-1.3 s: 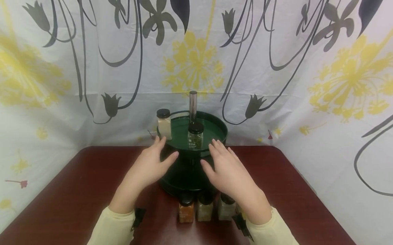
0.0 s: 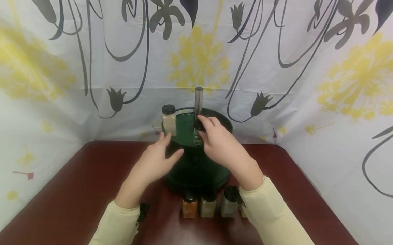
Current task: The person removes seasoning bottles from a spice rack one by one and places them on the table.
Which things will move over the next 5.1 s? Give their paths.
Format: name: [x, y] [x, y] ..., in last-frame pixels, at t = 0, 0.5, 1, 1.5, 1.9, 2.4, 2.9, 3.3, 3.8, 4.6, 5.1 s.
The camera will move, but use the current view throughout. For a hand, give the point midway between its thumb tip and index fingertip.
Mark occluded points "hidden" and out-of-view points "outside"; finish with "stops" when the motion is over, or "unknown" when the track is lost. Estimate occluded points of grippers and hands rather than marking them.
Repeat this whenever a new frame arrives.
green herb jar with black lid: [199, 133] [199, 132] [195, 129] [194, 132] [184, 147] [172, 169] [166, 184] [167, 195] [168, 202] stops
right hand: [202, 125] [200, 123] [199, 119] [200, 119] [193, 130] [179, 153] [169, 175] [169, 187] [171, 198] [168, 199] [168, 196]

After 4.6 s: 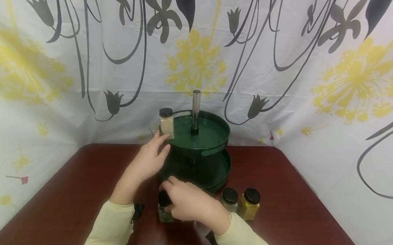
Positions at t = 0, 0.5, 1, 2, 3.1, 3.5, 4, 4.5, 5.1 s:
white seasoning jar with black lid: [166, 123] [166, 123] [166, 123] [166, 123] [166, 123] [166, 123] [166, 123] [186, 133] [186, 132]
right hand: [167, 203] [166, 200] [177, 173] [185, 160] unknown

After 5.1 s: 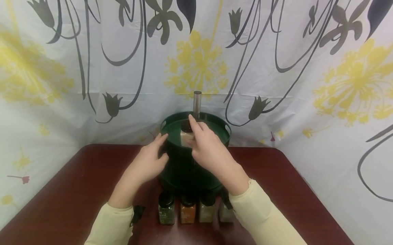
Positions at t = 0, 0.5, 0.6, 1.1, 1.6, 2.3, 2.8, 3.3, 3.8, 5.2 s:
white seasoning jar with black lid: [187, 134] [193, 134] [193, 134] [190, 134] [168, 158] [149, 189] [144, 202] [143, 209] [146, 210] [146, 213]
left hand: [171, 143] [168, 142] [168, 141] [168, 135] [164, 132] [162, 135] [164, 135] stops
right hand: [192, 128] [197, 124] [197, 124] [195, 125] [172, 147] [152, 177] [149, 196] [150, 205] [152, 204] [152, 208]

